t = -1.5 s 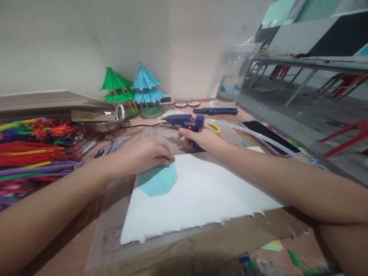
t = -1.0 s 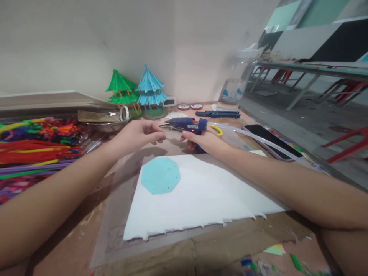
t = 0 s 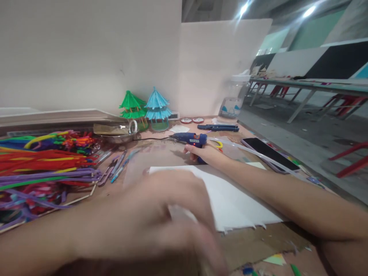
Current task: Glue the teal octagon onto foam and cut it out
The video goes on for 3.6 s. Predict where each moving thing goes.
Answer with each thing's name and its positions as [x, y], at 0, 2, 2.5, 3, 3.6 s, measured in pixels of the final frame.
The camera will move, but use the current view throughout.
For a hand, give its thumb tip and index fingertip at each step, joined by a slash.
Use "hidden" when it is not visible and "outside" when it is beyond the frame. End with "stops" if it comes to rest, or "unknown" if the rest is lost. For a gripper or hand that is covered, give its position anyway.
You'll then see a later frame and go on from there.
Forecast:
blue hot glue gun: [193, 140] [203, 154] [204, 157] [205, 160] [200, 161]
left hand: [213, 246]/[215, 252] [173, 183]/[173, 182] stops
right hand: [183, 146]/[185, 152] [193, 167]/[201, 161] unknown

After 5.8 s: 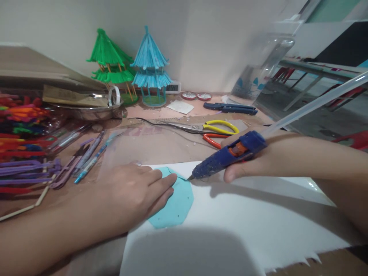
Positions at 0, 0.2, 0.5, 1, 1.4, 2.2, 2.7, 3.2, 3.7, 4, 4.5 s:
blue hot glue gun: [234, 153] [234, 155] [233, 152] [251, 102] [203, 88] [196, 94] stops
left hand: [171, 192]/[172, 180] [169, 192]/[170, 181] [170, 192]/[171, 181] [169, 190]/[168, 185] [168, 190]/[166, 186] [165, 194]/[164, 191] [170, 192]/[174, 178] [170, 189]/[174, 171] [171, 189]/[170, 175] [169, 188]/[170, 176] [171, 189]/[173, 178]
right hand: [213, 177]/[218, 169] [213, 180]/[226, 166] [213, 177]/[221, 167] [225, 108]/[223, 120] [196, 100]/[199, 100] [206, 121]/[205, 124] [193, 186]/[186, 187] [191, 181]/[183, 181] [189, 183]/[181, 183] [188, 181]/[181, 183] [189, 181]/[180, 180]

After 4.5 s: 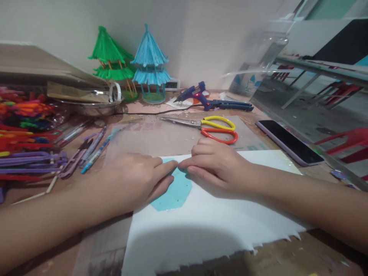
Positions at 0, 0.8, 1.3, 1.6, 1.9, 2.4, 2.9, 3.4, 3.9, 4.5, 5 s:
left hand: [170, 178]/[172, 168] [170, 178]/[165, 171] [171, 179]/[168, 174] [171, 182]/[161, 181] [173, 180]/[166, 175] [175, 181]/[178, 176] [174, 193]/[186, 187] [167, 173]/[173, 173] [168, 184]/[173, 164] [148, 135]/[148, 135] [150, 138]/[151, 135]
right hand: [187, 169]/[178, 170] [189, 166]/[187, 176] [191, 164]/[188, 173] [198, 156]/[202, 169] [198, 157]/[226, 172] [196, 159]/[221, 172] [194, 155]/[221, 170] [193, 162]/[203, 175] [193, 191]/[187, 196] [194, 152]/[196, 164] [192, 152]/[193, 164]

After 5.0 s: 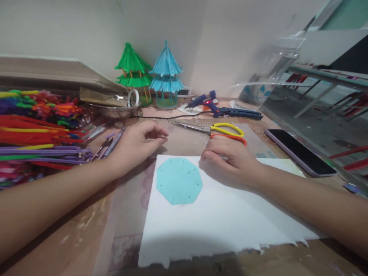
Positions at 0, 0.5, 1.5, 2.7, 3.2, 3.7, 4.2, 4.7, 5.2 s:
teal paper octagon: [179, 181] [179, 181] [169, 195] [175, 175] stops
white foam sheet: [228, 205] [228, 205] [226, 237] [230, 233] [219, 219] stops
left hand: [165, 138]/[166, 136] [166, 142]/[170, 140] [157, 188]/[173, 155] [168, 167]/[168, 142] [167, 181]/[165, 157] [167, 182]/[166, 161] [167, 180]/[169, 156] [166, 178]/[168, 160] [166, 177]/[168, 161]
right hand: [204, 153]/[204, 164] [200, 150]/[200, 154] [201, 156]/[207, 163] [218, 174]/[232, 177] [176, 159]/[167, 154] [178, 160]/[169, 157] [179, 161]/[168, 153] [179, 160]/[170, 160] [184, 151]/[181, 152]

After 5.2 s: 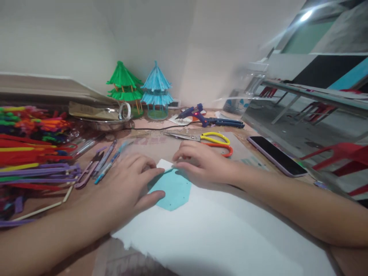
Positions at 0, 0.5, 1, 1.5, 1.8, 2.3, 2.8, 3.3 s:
blue hot glue gun: [194, 111] [194, 111] [192, 110] [198, 99] [186, 119] [193, 131] [195, 134] [193, 140]
left hand: [161, 190]/[163, 173] [153, 193]/[161, 189] [125, 197]/[162, 204] [153, 186]/[164, 195] [151, 186]/[166, 192] [154, 178]/[159, 178] [158, 190]/[160, 171] [161, 194]/[163, 177]
right hand: [178, 163]/[175, 164] [212, 126]/[213, 119] [194, 121]/[195, 117] [191, 111]/[193, 113] [175, 135]/[174, 139] [181, 143]/[179, 144] [185, 144]/[193, 153] [184, 150]/[193, 159]

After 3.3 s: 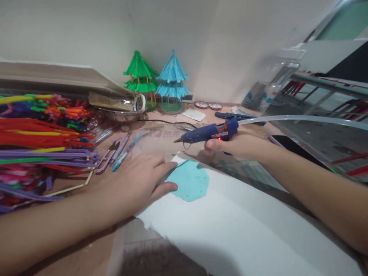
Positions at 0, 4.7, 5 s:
blue hot glue gun: [214, 131] [221, 135] [226, 88]
right hand: [200, 142]/[208, 153] [217, 148]/[229, 149] [213, 99]/[211, 110]

